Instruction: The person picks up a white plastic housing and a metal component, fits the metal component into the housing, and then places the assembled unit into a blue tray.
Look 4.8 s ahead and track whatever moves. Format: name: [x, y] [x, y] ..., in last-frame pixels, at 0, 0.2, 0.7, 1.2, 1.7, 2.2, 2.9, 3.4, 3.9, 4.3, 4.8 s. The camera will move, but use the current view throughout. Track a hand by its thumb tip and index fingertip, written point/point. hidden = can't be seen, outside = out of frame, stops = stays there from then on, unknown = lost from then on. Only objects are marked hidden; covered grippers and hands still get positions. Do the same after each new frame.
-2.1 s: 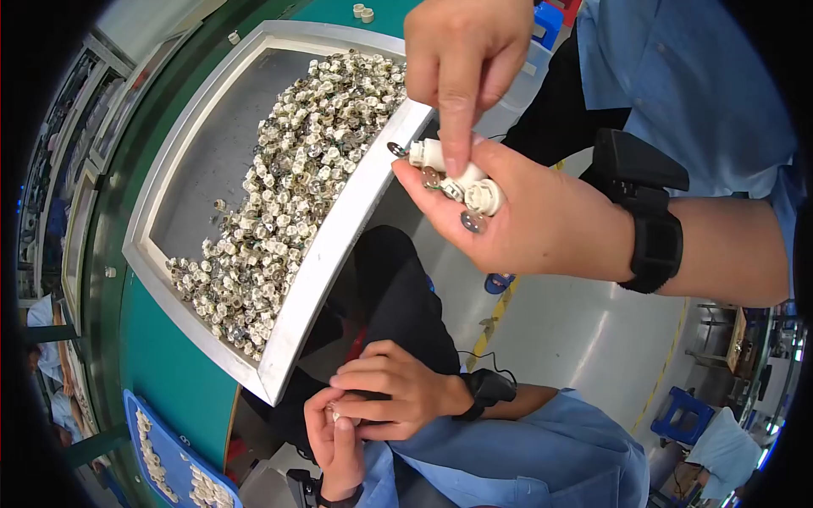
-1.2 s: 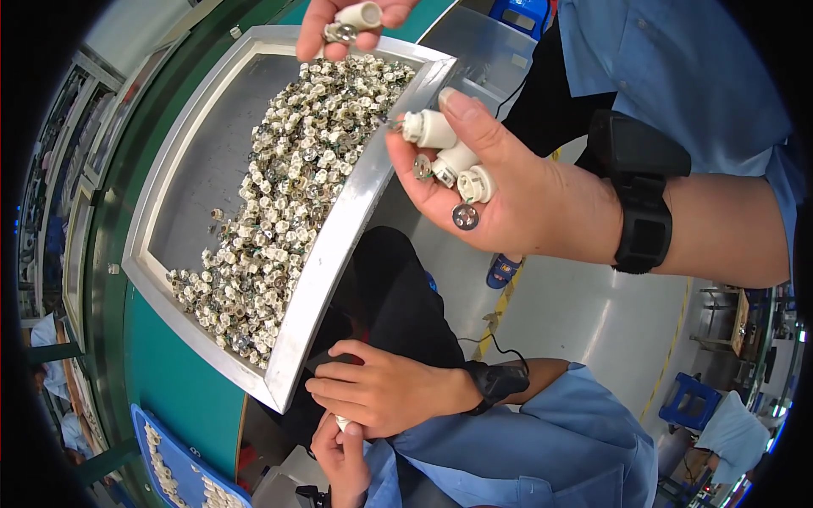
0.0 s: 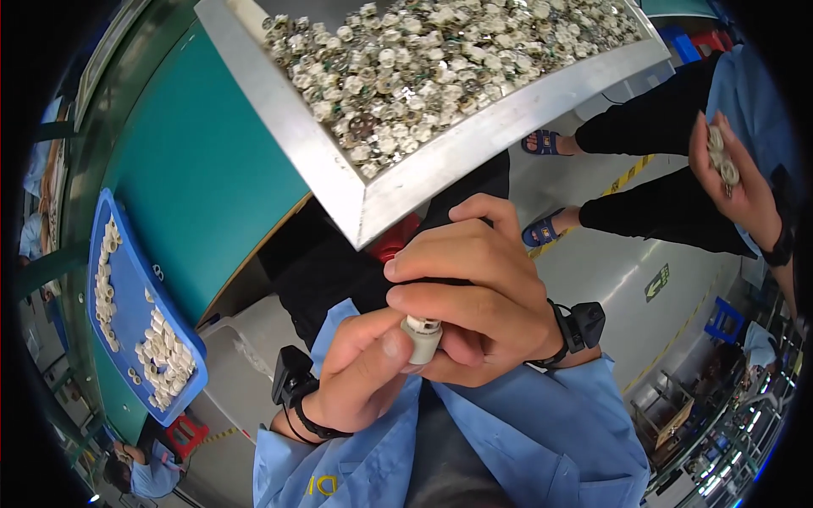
white plastic housing with metal insert: [422, 338] [383, 344] [321, 350] [300, 346] [293, 346] [287, 348] [274, 303] [269, 285] stops
left hand: [382, 335]/[461, 349] [338, 338]/[432, 362] [285, 346]/[362, 343] [295, 357]/[340, 358] [290, 356]/[334, 358] [274, 359]/[331, 353] [260, 312]/[301, 311] unknown
right hand: [394, 342]/[395, 298] [362, 351]/[364, 312] [315, 340]/[314, 318] [292, 344]/[291, 325] [283, 352]/[284, 328] [277, 354]/[273, 328] [291, 317]/[270, 283] [279, 296]/[270, 271] [274, 298]/[267, 268] [266, 306]/[263, 270] [270, 301]/[263, 267]

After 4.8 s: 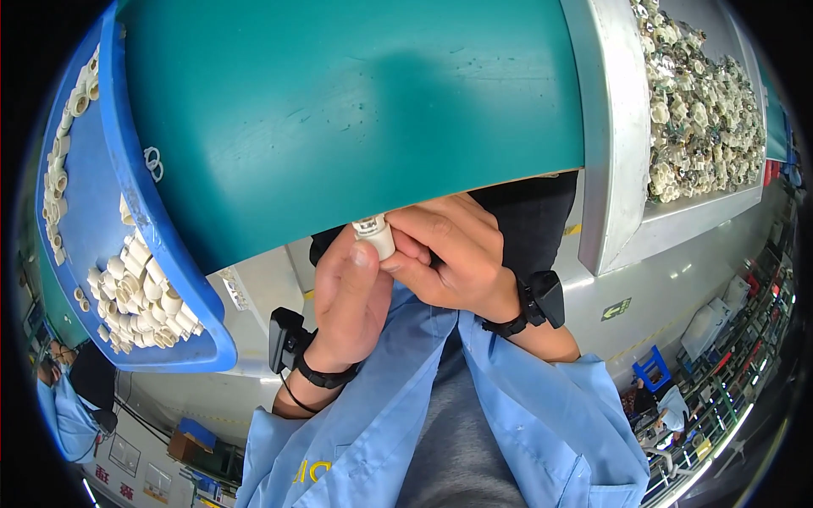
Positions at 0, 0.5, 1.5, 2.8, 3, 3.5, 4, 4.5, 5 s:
white plastic housing with metal insert: [375, 236] [371, 227] [447, 400] hidden hidden hidden hidden hidden hidden
metal component with white core and disc: outside outside outside outside outside outside [100, 55] hidden hidden
left hand: [349, 247]/[410, 246] [355, 253]/[410, 246] [400, 347]/[420, 316] [270, 47]/outside outside outside [107, 141]/[232, 73] unknown
right hand: [368, 254]/[381, 202] [367, 264]/[381, 205] [408, 344]/[392, 305] unknown

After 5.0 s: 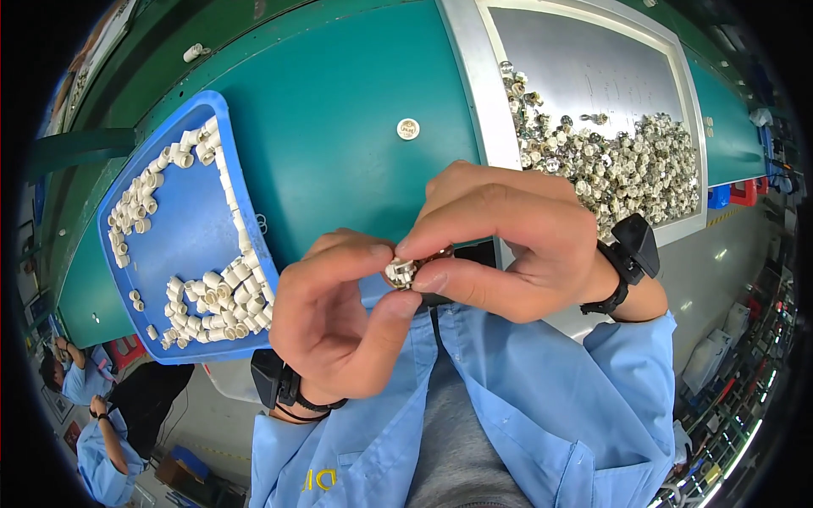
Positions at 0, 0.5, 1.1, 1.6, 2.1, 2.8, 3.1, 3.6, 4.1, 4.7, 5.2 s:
white plastic housing: [408, 128] [408, 128] [408, 128] [408, 128] [408, 128] [408, 128] [408, 128] [427, 167] [466, 257] [466, 289] [430, 263]
metal component with white core and disc: [401, 273] [391, 268] [385, 260] [402, 254] [393, 250] [396, 234] [468, 226] [520, 195] [485, 252] [482, 282] [442, 244]
left hand: [399, 294]/[368, 245] [383, 302]/[372, 237] [357, 289]/[370, 222] [383, 281]/[394, 223] [388, 271]/[389, 223] [390, 248]/[380, 196] [420, 188]/[382, 133] [433, 183]/[427, 146] [466, 266]/[479, 207] [462, 290]/[468, 249] [457, 274]/[428, 235]
right hand: [421, 281]/[407, 250] [426, 285]/[404, 238] [433, 273]/[429, 248] [424, 252]/[432, 235] [415, 254]/[425, 234] [413, 253]/[401, 216] [478, 236]/[473, 210] [525, 206]/[528, 175] [493, 260]/[495, 236] [496, 292]/[494, 261] [460, 273]/[463, 219]

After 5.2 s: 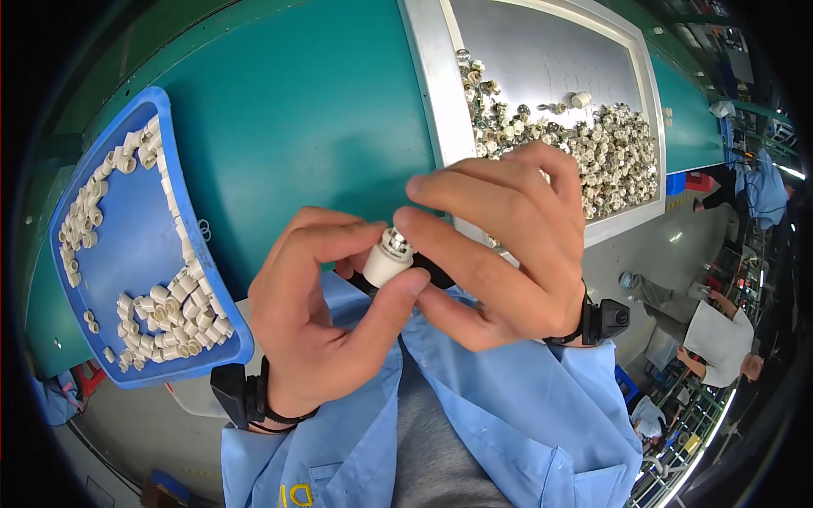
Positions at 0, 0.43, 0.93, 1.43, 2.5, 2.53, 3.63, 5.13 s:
white plastic housing: [385, 264] [394, 275] [404, 292] [373, 257] [354, 329] [348, 331] [339, 283] [343, 341]
metal component with white core and disc: [396, 243] [400, 259] [409, 271] hidden [352, 310] [346, 313] [341, 272] [349, 333]
left hand: [414, 274]/[380, 233] [423, 288]/[400, 266] [435, 294]/[401, 283] [378, 264]/[343, 278] [357, 334]/[369, 323] [351, 330]/[366, 322] [339, 279]/[359, 275] [349, 347]/[358, 327]
right hand: [418, 273]/[419, 214] [386, 287]/[393, 225] [404, 292]/[394, 248] [384, 271]/[397, 240] [360, 329]/[345, 294] [356, 329]/[340, 294] [352, 288]/[342, 260] [355, 341]/[342, 305]

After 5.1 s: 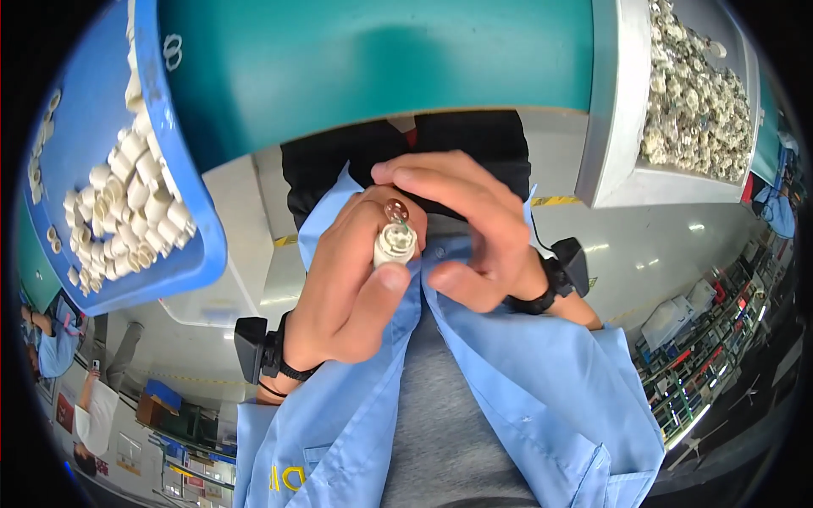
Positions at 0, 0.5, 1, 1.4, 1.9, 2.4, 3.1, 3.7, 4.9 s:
white plastic housing: [393, 249] [414, 338] [418, 276] [424, 261] [421, 259] [375, 250] [400, 281] [412, 275] [410, 263]
metal component with white core and disc: [398, 235] [435, 330] [430, 262] [420, 257] [405, 250] [388, 243] [420, 267] [431, 262] [428, 249]
left hand: [398, 260]/[411, 227] [429, 353]/[416, 318] [424, 289]/[411, 280] [431, 277]/[420, 268] [427, 272]/[417, 264] [392, 261]/[384, 248] [436, 294]/[411, 256] [445, 290]/[416, 252] [441, 272]/[414, 246]
right hand: [408, 251]/[396, 184] [443, 366]/[432, 327] [434, 264]/[431, 259] [442, 246]/[441, 245] [441, 242]/[441, 236] [398, 248]/[385, 228] [427, 285]/[422, 246] [439, 283]/[429, 251] [443, 250]/[450, 239]

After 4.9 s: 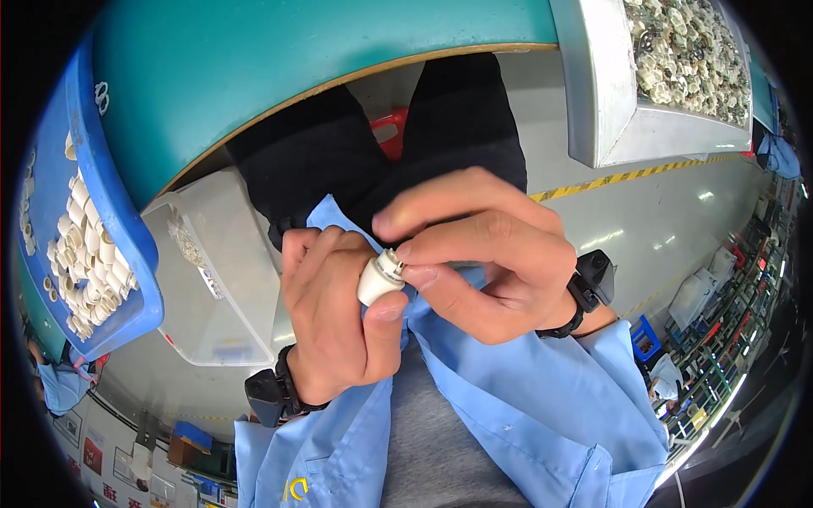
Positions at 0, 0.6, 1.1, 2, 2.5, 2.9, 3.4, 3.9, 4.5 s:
white plastic housing: [377, 282] [379, 286] [363, 252] [379, 294] [390, 304] [398, 318] [417, 280] [405, 266] [392, 237]
metal component with white core and disc: [394, 262] [399, 269] [372, 238] [398, 287] [415, 297] [425, 313] [434, 277] [426, 260] [407, 229]
left hand: [414, 290]/[383, 261] [410, 298]/[394, 270] [366, 266]/[397, 254] [372, 307]/[407, 288] [415, 332]/[407, 298] [420, 347]/[414, 309] [426, 302]/[421, 295] [416, 283]/[402, 287] [408, 249]/[408, 264]
right hand: [413, 261]/[411, 245] [428, 279]/[421, 261] [400, 267]/[389, 231] [417, 289]/[403, 268] [420, 303]/[420, 278] [428, 318]/[430, 292] [435, 295]/[443, 266] [426, 266]/[430, 248] [414, 238]/[410, 217]

